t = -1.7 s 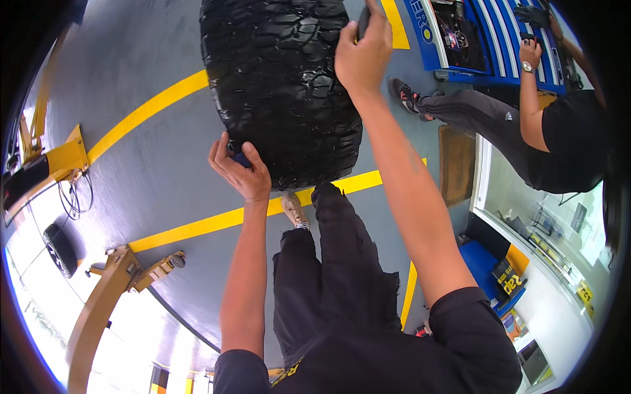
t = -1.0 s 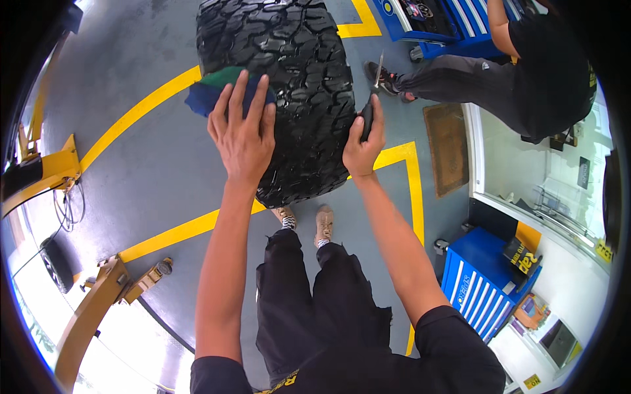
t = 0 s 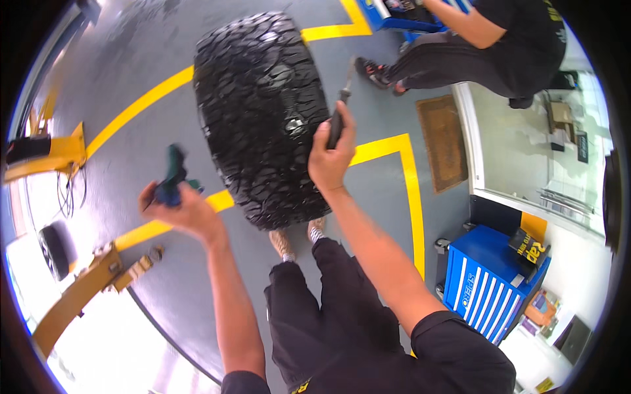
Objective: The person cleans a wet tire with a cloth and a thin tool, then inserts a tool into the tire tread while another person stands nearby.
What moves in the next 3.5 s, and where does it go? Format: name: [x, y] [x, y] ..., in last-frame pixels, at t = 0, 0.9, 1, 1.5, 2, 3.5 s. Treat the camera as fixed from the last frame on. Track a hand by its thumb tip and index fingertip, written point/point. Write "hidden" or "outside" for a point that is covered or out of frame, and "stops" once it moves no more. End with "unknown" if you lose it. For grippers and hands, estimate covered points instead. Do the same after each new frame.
black off-road tire: [264, 118] [233, 132] [227, 126] [216, 98] [220, 99] [225, 98]
blue and green cloth: [175, 179] [238, 220] [228, 217] [206, 136] [205, 140] [208, 143]
black-handled screwdriver: [343, 100] [298, 83] [304, 83] [250, 61] [199, 105] [205, 92]
left hand: [179, 186]/[153, 188] [241, 242]/[246, 213] [234, 232]/[228, 203] [238, 157]/[236, 125] [231, 152]/[232, 131] [233, 150]/[237, 131]
right hand: [327, 123]/[341, 104] [294, 103]/[306, 77] [292, 102]/[305, 78] [246, 80]/[254, 50] [206, 107]/[201, 97] [207, 89]/[209, 83]

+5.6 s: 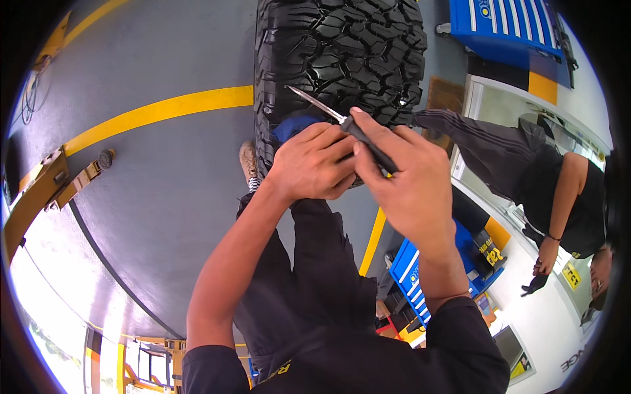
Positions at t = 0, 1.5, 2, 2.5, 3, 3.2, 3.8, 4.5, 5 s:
black off-road tire: [337, 69] [378, 63] [327, 7] [313, 9] [309, 12] [309, 13] [330, 10] outside outside
blue and green cloth: [296, 128] [328, 66] [288, 54] [283, 54] [282, 57] [283, 58] [295, 48] [358, 29] outside
black-handled screwdriver: [349, 125] [434, 38] outside outside outside outside outside outside outside
left hand: [344, 169]/[349, 160] [352, 77]/[366, 37] [318, 66]/[336, 28] [313, 67]/[329, 29] [311, 69]/[328, 32] [314, 70]/[331, 33] [323, 67]/[342, 35] [348, 33]/[364, 7] outside
right hand: [364, 155]/[357, 117] [451, 71]/[457, 48] outside outside outside outside outside outside outside

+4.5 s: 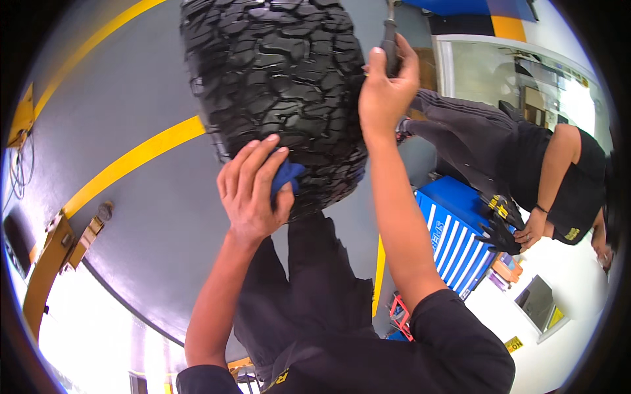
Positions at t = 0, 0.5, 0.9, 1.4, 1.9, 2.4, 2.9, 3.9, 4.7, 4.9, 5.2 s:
black off-road tire: [281, 89] [269, 55] [303, 17] [268, 13] [252, 13] [250, 23] [246, 32] [209, 21] [265, 6] [253, 11] [253, 8]
blue and green cloth: [284, 177] [256, 96] [285, 78] [256, 74] [231, 80] [230, 93] [233, 98] [214, 95] [203, 12] [194, 16] [196, 16]
black-handled screwdriver: [390, 34] [379, 19] [394, 10] outside outside outside outside outside outside outside outside
left hand: [278, 179]/[282, 149] [290, 93]/[303, 59] [304, 79]/[322, 45] [285, 73]/[303, 38] [269, 71]/[287, 42] [267, 84]/[281, 47] [270, 95]/[280, 52] [235, 93]/[233, 49] outside outside outside
right hand: [379, 49]/[393, 39] [372, 35]/[384, 27] [390, 21]/[398, 17] outside outside outside outside outside outside outside outside

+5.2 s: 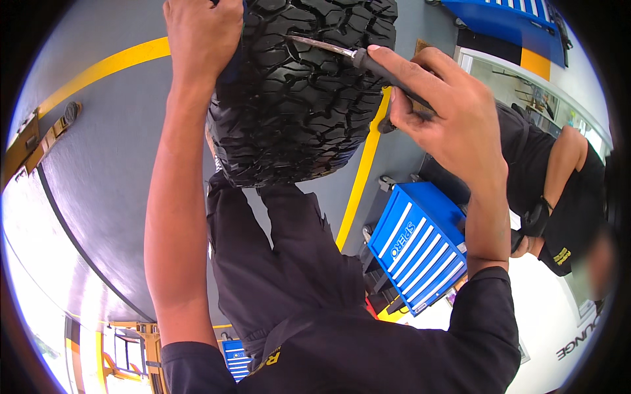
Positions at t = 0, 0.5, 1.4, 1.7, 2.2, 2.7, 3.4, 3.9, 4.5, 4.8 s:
black off-road tire: [298, 79] [322, 57] outside outside outside outside outside outside outside hidden
blue and green cloth: [234, 59] outside outside outside outside outside outside outside outside outside
black-handled screwdriver: [361, 58] [453, 30] outside hidden outside outside outside outside hidden hidden
right hand: [406, 91]/[376, 54] [459, 69]/[469, 50] [481, 15]/[473, 14] unknown

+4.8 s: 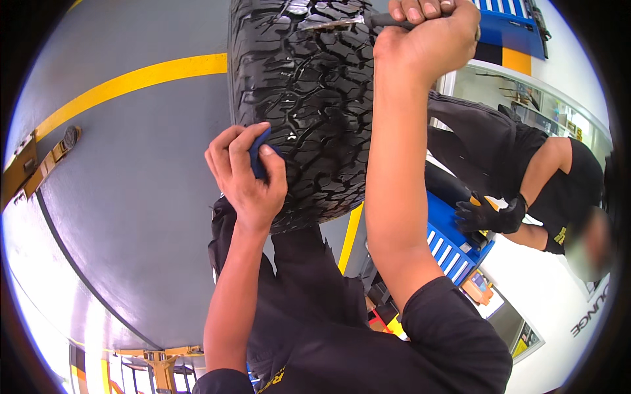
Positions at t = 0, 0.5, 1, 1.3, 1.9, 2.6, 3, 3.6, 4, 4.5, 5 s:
black off-road tire: [308, 108] [318, 97] [292, 108] [291, 113] [296, 116] [294, 93] [292, 90] [289, 86] [292, 77] [284, 78] [290, 114]
blue and green cloth: [259, 153] [267, 146] [256, 149] [254, 148] [258, 154] [257, 144] [252, 145] [251, 140] [247, 136] [242, 134] [239, 128]
black-handled screwdriver: [371, 20] [321, 3] [328, 59] [329, 83] [323, 114] outside [317, 3] outside outside outside outside
left hand: [261, 149]/[262, 125] [264, 142]/[267, 118] [255, 145]/[258, 123] [256, 146]/[255, 124] [255, 149]/[260, 126] [259, 140]/[259, 118] [259, 142]/[262, 117] [259, 140]/[261, 117] [258, 137]/[261, 111] [249, 137]/[255, 114] [246, 134]/[250, 112]
right hand: outside/[450, 8] outside outside/[411, 16] [425, 29]/[413, 59] [446, 107]/[405, 123] outside outside outside outside outside outside

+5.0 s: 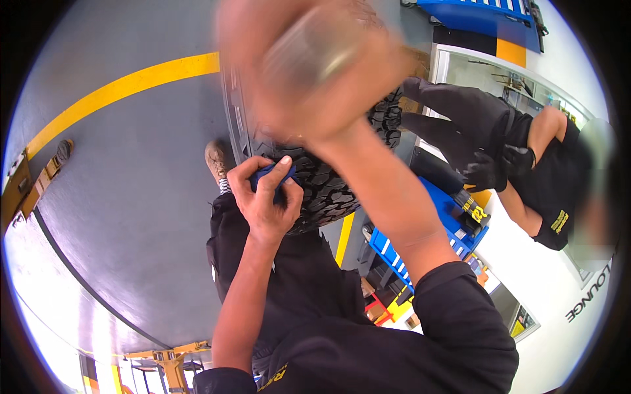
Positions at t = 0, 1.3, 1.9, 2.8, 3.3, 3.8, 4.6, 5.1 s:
black off-road tire: [317, 163] [346, 85] [371, 81] outside outside outside outside outside
blue and green cloth: [271, 177] [298, 170] [296, 72] outside outside outside outside outside
black-handled screwdriver: [311, 54] [456, 58] [452, 46] hidden outside hidden outside hidden
left hand: [277, 180]/[282, 164] [301, 166]/[305, 149] [299, 41]/[275, 31] outside outside outside outside outside
right hand: [213, 78]/[242, 88] [426, 24]/[431, 42] [449, 28]/[443, 47] unknown

